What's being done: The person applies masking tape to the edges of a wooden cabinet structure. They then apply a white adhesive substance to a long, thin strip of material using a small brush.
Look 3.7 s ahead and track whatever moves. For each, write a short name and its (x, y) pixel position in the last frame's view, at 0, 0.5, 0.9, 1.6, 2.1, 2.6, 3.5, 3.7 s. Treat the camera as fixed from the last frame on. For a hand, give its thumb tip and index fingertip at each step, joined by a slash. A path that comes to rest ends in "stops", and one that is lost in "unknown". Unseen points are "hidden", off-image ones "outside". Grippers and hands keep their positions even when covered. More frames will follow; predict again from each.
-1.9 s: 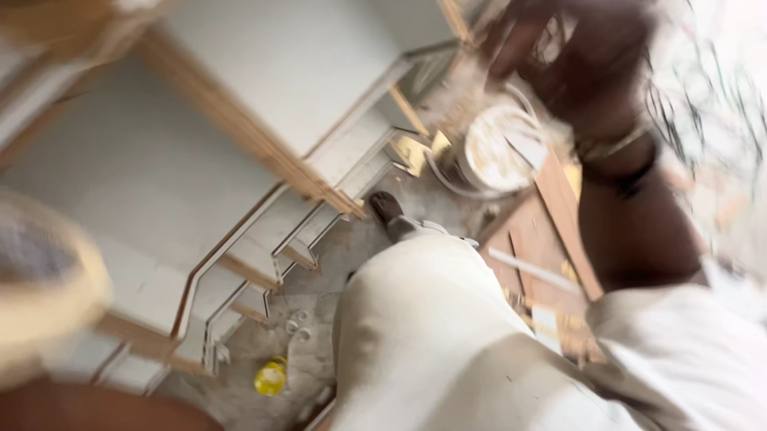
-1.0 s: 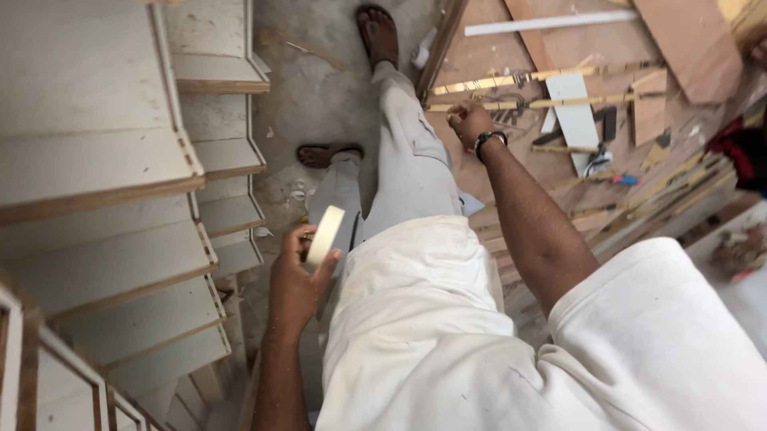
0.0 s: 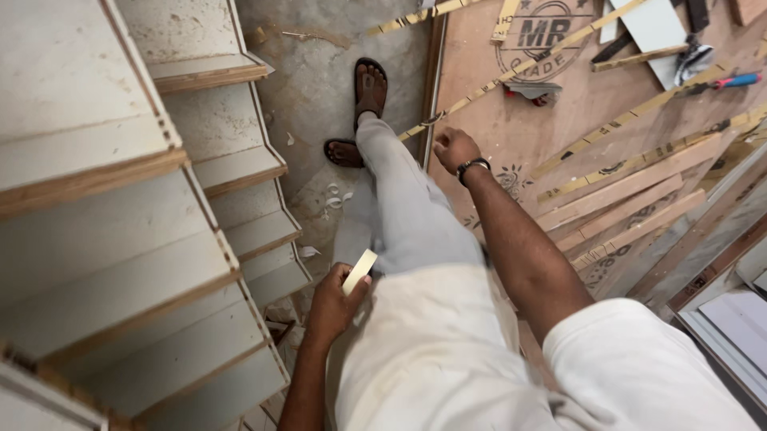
roll of masking tape: (358, 273) (344, 239) (356, 266) outside outside outside outside outside
long yellow printed laminate strip: (515, 72) (477, 87) (529, 94) outside outside outside outside outside
left hand: (367, 276)/(357, 276) (346, 242)/(350, 247) (356, 271)/(360, 275) outside/(319, 430) outside outside outside outside
right hand: (436, 146)/(440, 139) (422, 141)/(417, 120) (460, 151)/(461, 150) outside outside outside outside outside

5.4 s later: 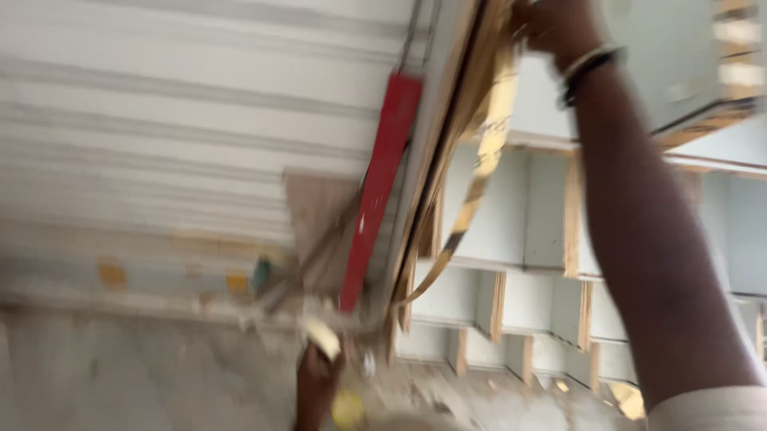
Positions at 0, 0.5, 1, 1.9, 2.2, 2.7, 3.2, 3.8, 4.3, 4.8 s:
roll of masking tape: (322, 339) (462, 332) (483, 307) (514, 292) (546, 347) (595, 389) outside outside outside outside
long yellow printed laminate strip: (479, 180) (484, 288) (462, 293) (465, 314) (481, 284) (495, 333) (523, 322) (634, 362) outside outside
left hand: (343, 350)/(336, 341) (486, 362)/(472, 334) (481, 312)/(479, 337) (500, 273)/(497, 287) (536, 352)/(527, 362) (582, 409)/(569, 401) outside outside outside outside

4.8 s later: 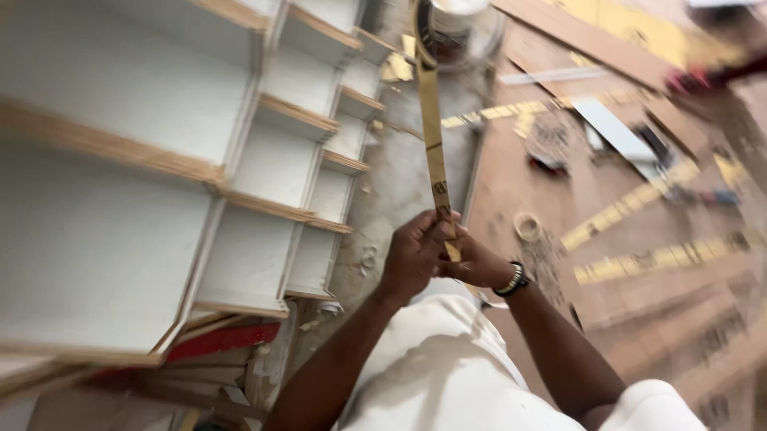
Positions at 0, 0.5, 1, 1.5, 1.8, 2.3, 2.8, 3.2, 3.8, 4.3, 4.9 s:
long yellow printed laminate strip: (433, 144) (223, 93) outside outside outside outside outside outside outside outside outside
left hand: (443, 225)/(455, 221) (306, 215)/(316, 209) (172, 278)/(173, 270) outside outside outside outside unknown
right hand: (438, 266)/(430, 248) (244, 159)/(196, 152) outside unknown

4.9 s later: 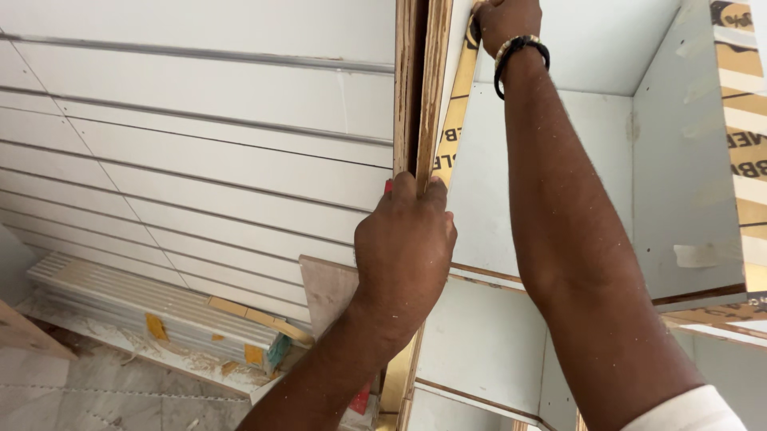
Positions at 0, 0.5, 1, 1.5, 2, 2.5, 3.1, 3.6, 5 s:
long yellow printed laminate strip: (451, 144) (454, 140) (453, 161) (462, 124) (453, 242) (465, 237) (446, 137) (450, 150) (424, 244)
left hand: (448, 218)/(429, 184) (447, 219)/(431, 185) (441, 222)/(429, 195) (419, 211)/(422, 193) (431, 207)/(426, 191) (422, 217)/(418, 189) (439, 174)/(431, 202) (435, 189)/(434, 190) (423, 219)/(417, 182)
right hand: (479, 7)/(487, 13) outside (473, 15)/(481, 20) (470, 24)/(481, 32) (486, 1)/(496, 20) (492, 51)/(502, 54) (481, 6)/(488, 2) outside (474, 90)/(520, 39)

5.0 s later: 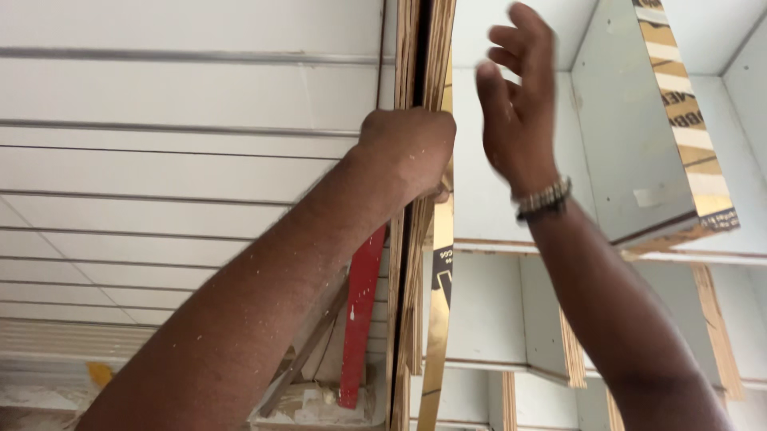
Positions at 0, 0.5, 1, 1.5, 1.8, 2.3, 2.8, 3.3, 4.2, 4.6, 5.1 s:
long yellow printed laminate strip: (443, 221) (447, 222) (444, 217) (443, 223) (446, 223) (445, 235) (443, 226) (440, 235) (446, 230) (443, 233) (427, 321)
right hand: (477, 71)/(511, 22) (442, 220)/(468, 195) (443, 219)/(432, 237) (446, 227)/(422, 241) (447, 227)/(431, 237) (425, 224)/(448, 187) (425, 228)/(442, 190) (475, 108)/(464, 111) (448, 61)/(445, 62) (470, 179)/(504, 132) (390, 222)/(440, 126)

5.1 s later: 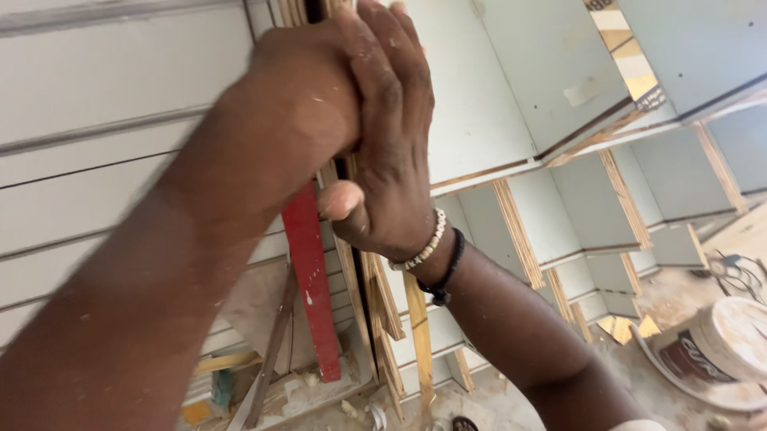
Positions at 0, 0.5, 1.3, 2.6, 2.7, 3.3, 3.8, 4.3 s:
long yellow printed laminate strip: (415, 299) (392, 295) (388, 168) (434, 208) (424, 193) (489, 218) (453, 324) (478, 296)
short laminate strip offcut: hidden hidden hidden hidden hidden hidden (635, 369) outside
left hand: (374, 126)/(354, 88) (379, 148)/(345, 91) (377, 147)/(340, 106) (519, 298)/(500, 293) (532, 304)/(516, 303) (526, 359)/(511, 351) outside (520, 402)/(515, 403)
right hand: (342, 205)/(362, 53) (322, 201)/(354, 62) (387, 194)/(393, 201) (508, 340)/(505, 350) (525, 347)/(524, 355) (543, 364)/(535, 366) (691, 365)/(688, 360) outside

